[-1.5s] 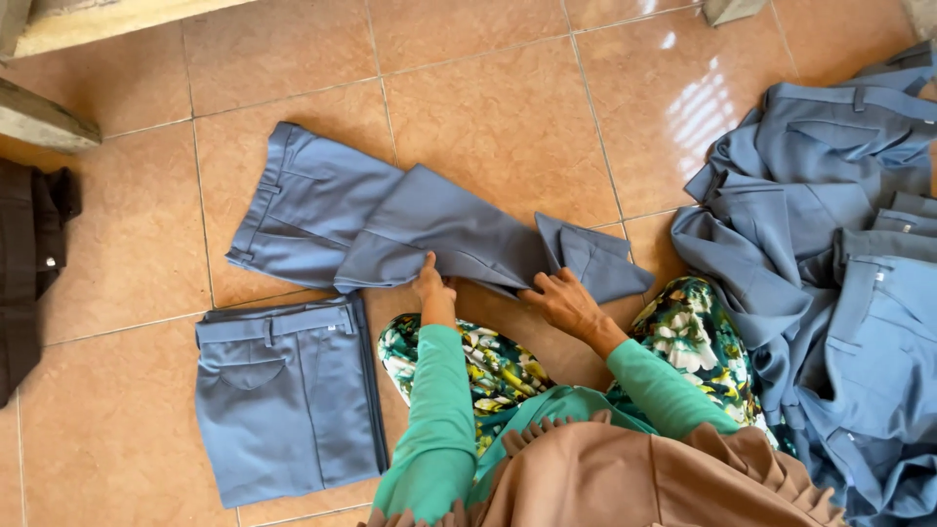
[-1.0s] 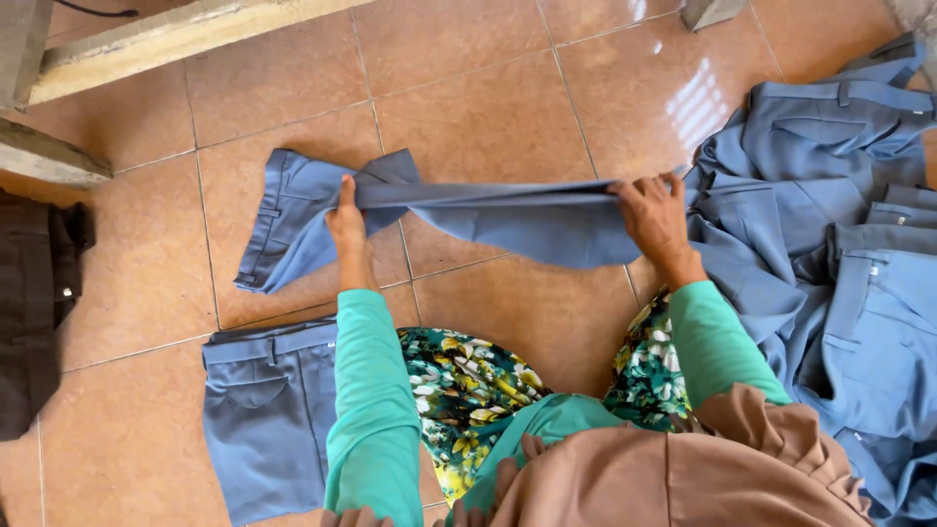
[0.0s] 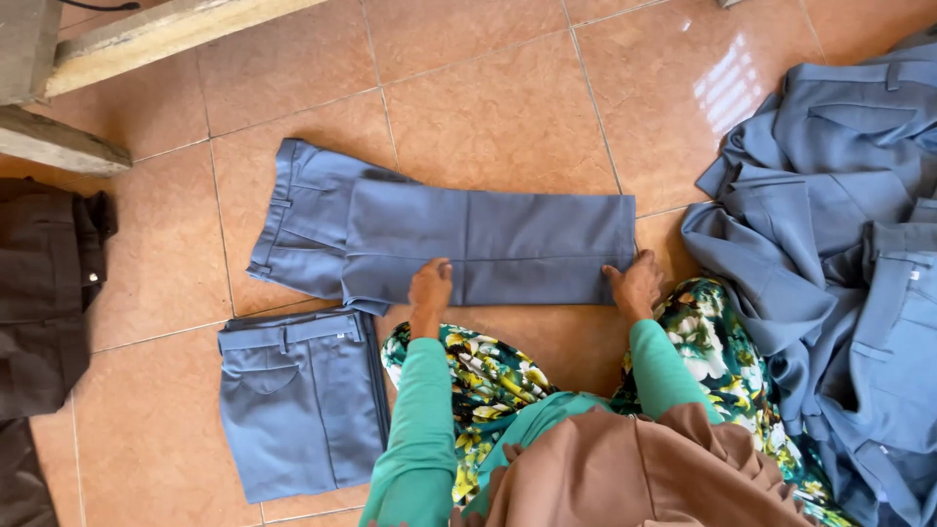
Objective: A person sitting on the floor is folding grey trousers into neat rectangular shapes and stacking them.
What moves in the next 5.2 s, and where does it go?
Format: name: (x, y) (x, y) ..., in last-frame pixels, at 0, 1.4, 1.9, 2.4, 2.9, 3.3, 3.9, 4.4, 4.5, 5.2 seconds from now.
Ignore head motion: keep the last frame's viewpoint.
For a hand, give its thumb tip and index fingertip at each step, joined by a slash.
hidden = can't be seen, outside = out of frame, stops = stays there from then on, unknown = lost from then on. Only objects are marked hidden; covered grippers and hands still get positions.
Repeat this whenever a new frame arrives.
grey-blue trousers: (447, 242) (461, 238) (453, 239) (554, 230) (544, 233) (519, 241) (518, 254) (441, 277) (448, 256) (507, 248)
left hand: (445, 270)/(443, 265) (434, 255)/(440, 280) (451, 288)/(438, 272) (569, 300)/(566, 276) (444, 253)/(463, 256) (450, 284)/(443, 284) (481, 295)/(459, 297) (463, 277)/(440, 262) (494, 253)/(475, 226) (521, 302)/(502, 314)
right hand: (605, 267)/(638, 256) (537, 259)/(546, 234) (587, 277)/(609, 258) (655, 240)/(675, 198) (502, 260)/(513, 223) (561, 312)/(564, 279) (562, 330)/(568, 283) (532, 328)/(524, 318) (533, 319)/(530, 308) (554, 291)/(559, 290)

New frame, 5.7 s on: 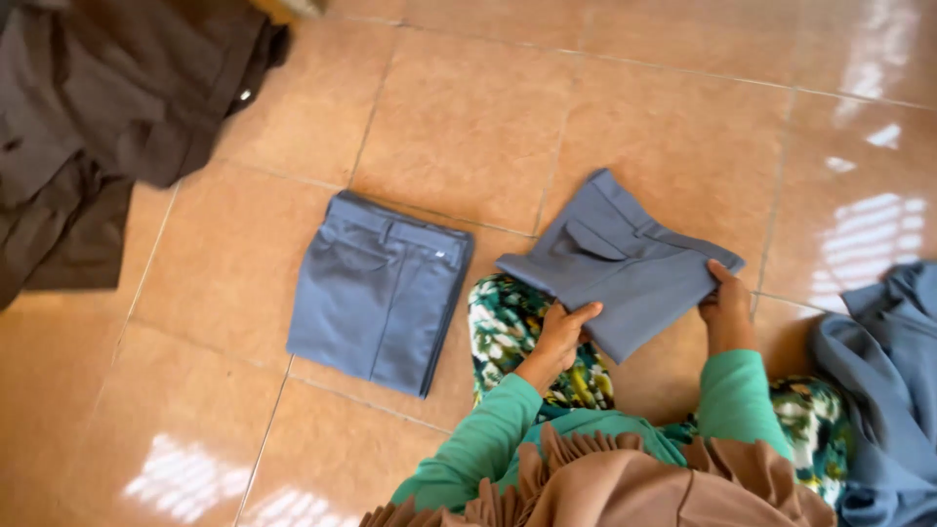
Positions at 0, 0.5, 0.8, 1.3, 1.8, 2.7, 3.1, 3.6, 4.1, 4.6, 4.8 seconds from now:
grey-blue trousers: (622, 266) (385, 231) (366, 277) (363, 277) (365, 284) stops
left hand: (597, 304)/(580, 294) (370, 311)/(355, 297) (362, 355)/(341, 352) (362, 358)/(329, 367) (384, 282)/(360, 262) (527, 244)/(514, 218) (623, 264)/(624, 234) (817, 382)/(856, 363) outside outside outside
right hand: (715, 257)/(716, 265) (467, 170)/(478, 155) (434, 254)/(453, 238) (432, 253)/(448, 237) (402, 266)/(394, 234) (544, 255)/(561, 224) (639, 266)/(665, 240) (829, 378)/(884, 373) outside outside outside

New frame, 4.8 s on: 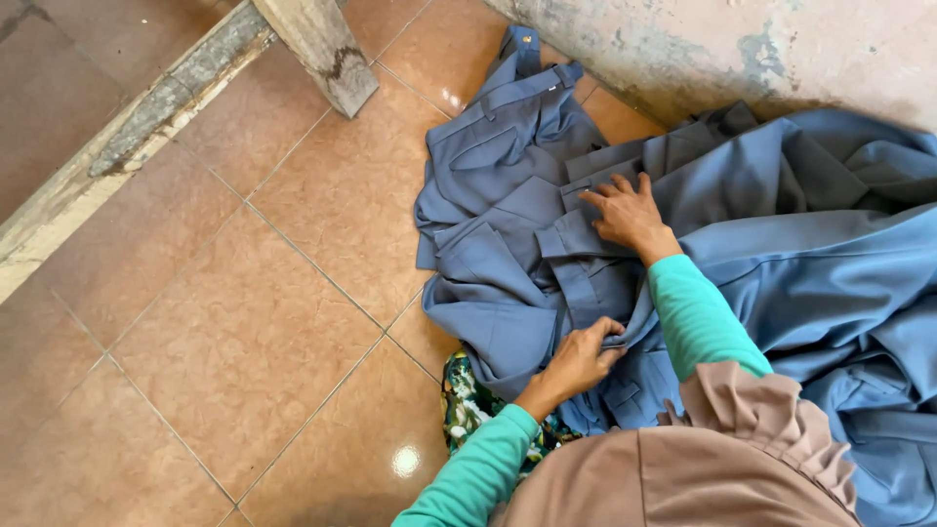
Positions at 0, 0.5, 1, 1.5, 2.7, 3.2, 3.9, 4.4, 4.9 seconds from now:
grey-blue trousers: (783, 285) (750, 282) (709, 261) (581, 298) (267, 418) (242, 436) outside outside (208, 503)
left hand: (616, 349)/(616, 330) (551, 273)/(550, 257) (519, 231)/(512, 197) (355, 287)/(356, 293) outside (290, 432)/(321, 434) outside (213, 521)/(261, 522) (206, 508)/(223, 508)
right hand: (598, 223)/(586, 196) (588, 240)/(590, 246) (684, 189)/(692, 192) (527, 284)/(535, 289) (354, 412)/(360, 415) (339, 431)/(346, 432) (335, 456)/(342, 458) (325, 479)/(337, 479) (410, 452)/(374, 440)

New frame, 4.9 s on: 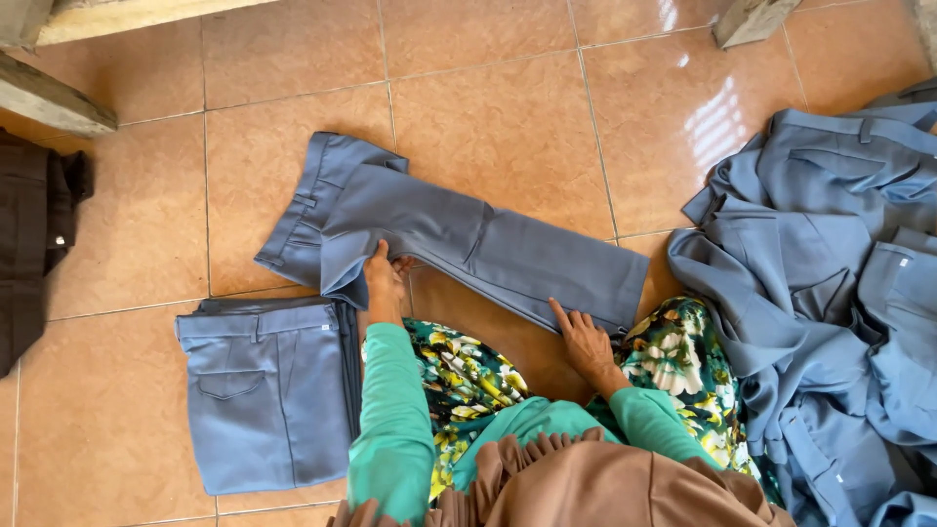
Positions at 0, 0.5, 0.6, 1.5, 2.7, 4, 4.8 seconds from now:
grey-blue trousers: (447, 237) (445, 237) (444, 238) (442, 234) (439, 229) (475, 238) (487, 228)
left hand: (381, 238)/(379, 248) (347, 266)/(330, 290) (366, 274)/(333, 292) (394, 290)/(407, 294) (419, 276)/(413, 258) (466, 256)/(462, 264) (492, 292)/(489, 263)
right hand: (571, 330)/(553, 298) (593, 319)/(577, 286) (602, 304)/(598, 281) (599, 275)/(614, 280) (582, 282)/(608, 274) (525, 281)/(533, 249) (628, 254)/(640, 226)

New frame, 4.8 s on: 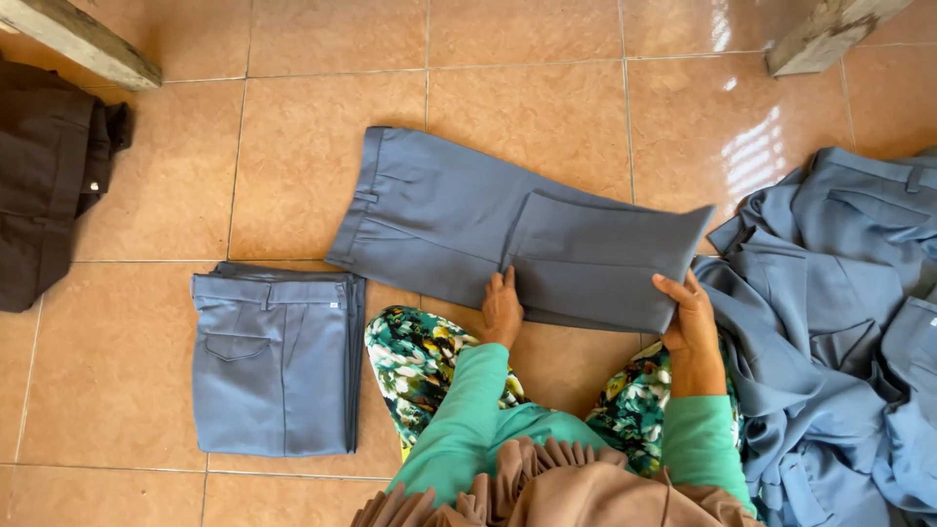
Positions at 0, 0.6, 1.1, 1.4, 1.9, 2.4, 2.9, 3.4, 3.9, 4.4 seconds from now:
grey-blue trousers: (515, 234) (581, 252) (560, 256) (545, 262) (544, 247) (541, 255) (550, 259) (497, 275) (571, 250) (560, 258)
left hand: (512, 298)/(512, 269) (500, 259)/(515, 263) (481, 279)/(462, 254) (534, 289)/(533, 260) (546, 233)/(545, 208) (490, 223)/(477, 202) (493, 272)/(460, 264) (453, 293)/(434, 287) (558, 311)/(547, 340) (538, 322)/(519, 314)
right hand: (658, 280)/(674, 252) (532, 271)/(549, 232) (604, 303)/(611, 285) (539, 282)/(545, 257) (558, 233)/(566, 208) (612, 242)/(632, 208) (550, 351)/(566, 296) (562, 350)/(545, 308) (581, 314)/(570, 315) (609, 293)/(604, 299)

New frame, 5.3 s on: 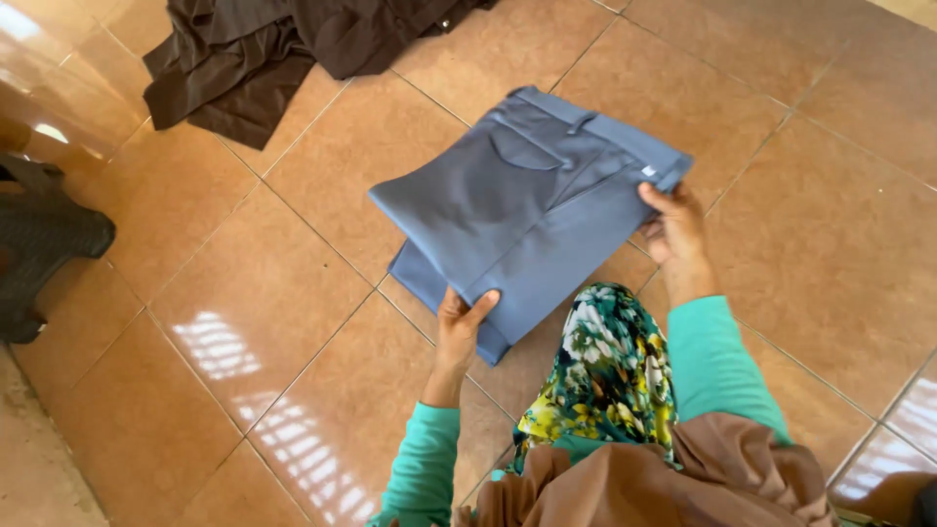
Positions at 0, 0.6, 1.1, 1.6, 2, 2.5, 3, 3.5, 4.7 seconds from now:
grey-blue trousers: (530, 205) (489, 257) (482, 261) (482, 261) (482, 261) (482, 261) hidden hidden hidden
left hand: (497, 299)/(473, 267) (451, 332)/(426, 329) (530, 275)/(507, 243) (651, 273)/(641, 234) (759, 329)/(761, 289) outside outside outside outside
right hand: (643, 187)/(660, 177) (576, 259)/(594, 239) (542, 276)/(549, 243) (652, 276)/(677, 250) (785, 344)/(825, 327) outside outside outside outside

